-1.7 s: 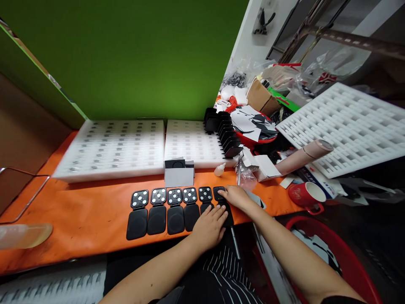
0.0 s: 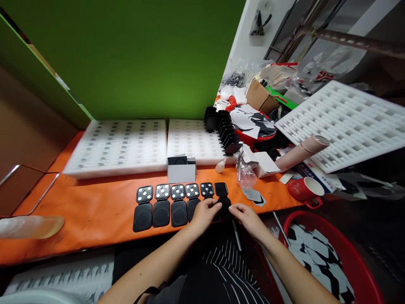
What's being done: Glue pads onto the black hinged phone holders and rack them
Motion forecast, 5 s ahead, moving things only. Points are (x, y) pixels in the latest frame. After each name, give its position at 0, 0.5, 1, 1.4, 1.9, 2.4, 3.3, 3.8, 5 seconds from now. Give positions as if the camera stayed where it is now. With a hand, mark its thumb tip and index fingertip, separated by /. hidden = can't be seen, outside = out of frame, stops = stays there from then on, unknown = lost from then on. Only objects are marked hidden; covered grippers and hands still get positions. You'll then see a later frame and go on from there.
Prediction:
black square pad: (224, 203) (205, 190) stops
black square pad: hidden hidden hidden hidden hidden (204, 214) (191, 190) stops
left hand: (219, 203)/(219, 202) (210, 214)/(213, 211) (210, 213)/(211, 211) (210, 213)/(212, 212) (210, 214)/(212, 213) (199, 211)/(203, 210) unknown
right hand: (230, 207)/(231, 213) (209, 186)/(214, 191) (209, 187)/(213, 192) (208, 187)/(212, 192) (207, 185)/(214, 189) (206, 214)/(211, 218) (193, 190)/(197, 194) (192, 189)/(198, 193) (190, 199)/(186, 194)

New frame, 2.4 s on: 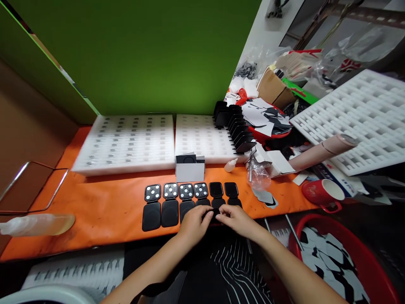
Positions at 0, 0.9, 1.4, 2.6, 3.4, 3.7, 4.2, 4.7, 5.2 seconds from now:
black square pad: (215, 215) (200, 190) stops
black square pad: hidden hidden hidden hidden hidden (214, 210) (183, 193) stops
right hand: (217, 216)/(222, 220) (203, 189)/(207, 194) (201, 188)/(208, 194) (199, 199)/(195, 194) (265, 197)/(263, 198) (221, 211)/(220, 208) (189, 190)/(194, 194) stops

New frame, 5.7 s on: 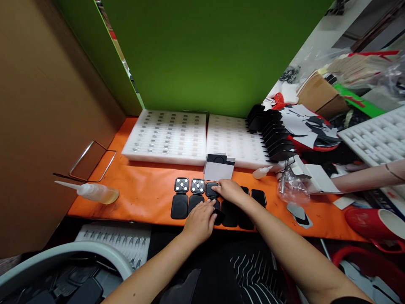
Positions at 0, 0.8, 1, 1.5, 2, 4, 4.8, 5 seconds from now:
black square pad: (219, 216) (220, 200) (208, 185) (197, 186) stops
black square pad: hidden hidden hidden hidden hidden (289, 212) (183, 186) (183, 187)
left hand: (215, 215)/(217, 209) (206, 216)/(210, 213) (201, 217)/(204, 202) (201, 217)/(204, 202) (202, 217)/(203, 202) (182, 198)/(172, 185) (178, 196)/(179, 181) (178, 196)/(179, 182)
right hand: (212, 186)/(219, 189) (221, 203)/(227, 205) (211, 187)/(216, 193) (201, 185)/(205, 191) (199, 185)/(204, 191) (293, 216)/(291, 216) (186, 184)/(191, 189) (185, 184)/(190, 189)

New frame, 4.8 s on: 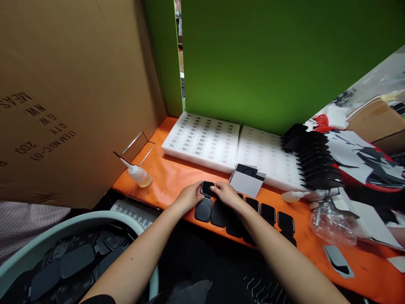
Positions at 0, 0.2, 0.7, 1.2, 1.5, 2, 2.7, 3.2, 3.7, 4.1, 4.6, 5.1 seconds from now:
black hinged phone holder: (205, 201) (205, 201) (205, 201) (205, 201) (205, 201) (205, 201) (205, 201) (195, 199) (200, 202) stops
black hinged phone holder: (219, 209) (219, 209) (219, 209) (219, 209) (219, 209) (219, 209) (219, 209) (227, 209) (224, 206) stops
left hand: (202, 197)/(204, 183) (202, 197)/(205, 183) (202, 197)/(204, 182) (202, 197)/(203, 182) (202, 197)/(202, 181) (203, 197)/(202, 180) (212, 216)/(211, 195) (197, 199)/(199, 195) (205, 190)/(206, 182) (219, 215)/(223, 210) (216, 219)/(219, 210) (226, 219)/(230, 215)
right hand: (212, 188)/(216, 193) (211, 187)/(215, 193) (210, 187)/(213, 193) (206, 186)/(215, 189) (208, 201)/(205, 193) (216, 196)/(211, 196) (211, 238)/(214, 206) (229, 199)/(226, 194) (236, 196)/(232, 185) (235, 215)/(229, 212) (229, 209)/(227, 213) (249, 226)/(237, 219)

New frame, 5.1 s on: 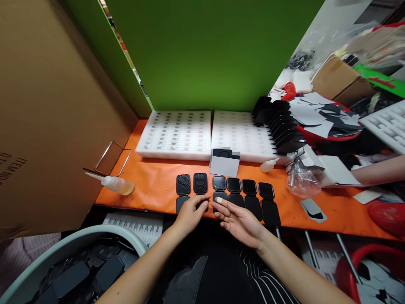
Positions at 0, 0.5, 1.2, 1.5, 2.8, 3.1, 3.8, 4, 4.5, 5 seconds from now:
left hand: (206, 202)/(211, 198) (218, 212)/(220, 204) (215, 210)/(219, 203) (211, 207)/(220, 203) (214, 197)/(214, 184) (240, 203)/(239, 187) (242, 204)/(241, 191) (246, 207)/(242, 193) (239, 201)/(240, 193) (238, 200)/(239, 192)
right hand: (226, 203)/(216, 199) (230, 206)/(218, 201) (233, 207)/(220, 202) (237, 209)/(222, 204) (246, 175)/(223, 170) (281, 200)/(250, 189) stops

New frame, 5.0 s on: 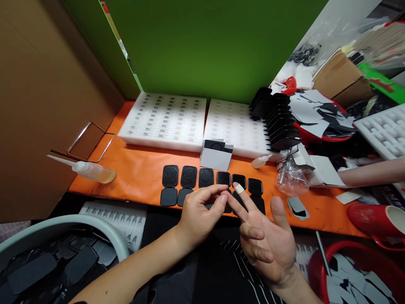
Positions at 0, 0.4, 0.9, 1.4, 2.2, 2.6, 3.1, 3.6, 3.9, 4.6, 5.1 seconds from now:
black hinged phone holder: (223, 187) (223, 187) (223, 187) (223, 187) (233, 198) (227, 195) (234, 189) stops
black hinged phone holder: (240, 187) (240, 187) (240, 187) (240, 187) (240, 187) (240, 187) (256, 199) (253, 191) stops
black hinged phone holder: (256, 196) (256, 196) (256, 196) (256, 196) (256, 196) (256, 196) (256, 196) (256, 196) (279, 209) (255, 198) (255, 198)
small white glue bottle: (260, 161) (260, 161) (260, 161) (260, 161) (260, 161) (260, 161) (260, 161) (260, 161) (260, 161) (260, 161) (266, 167)
left hand: (225, 196)/(227, 188) (231, 203)/(231, 189) (229, 197)/(229, 189) (222, 188)/(228, 190) (213, 215)/(213, 189) (213, 212)/(216, 187) (222, 212)/(225, 188) (236, 211)/(236, 185) (243, 215)/(243, 188) (258, 221)/(258, 194) (258, 220)/(256, 194)
right hand: (272, 197)/(236, 185) (269, 198)/(237, 186) (266, 195)/(235, 186) (266, 196)/(232, 188) (242, 204)/(229, 197) (226, 188)/(226, 175) (249, 190)/(245, 187) (259, 226)/(249, 202) (274, 201)/(270, 198) (266, 171)/(262, 172) (265, 162)/(268, 161)

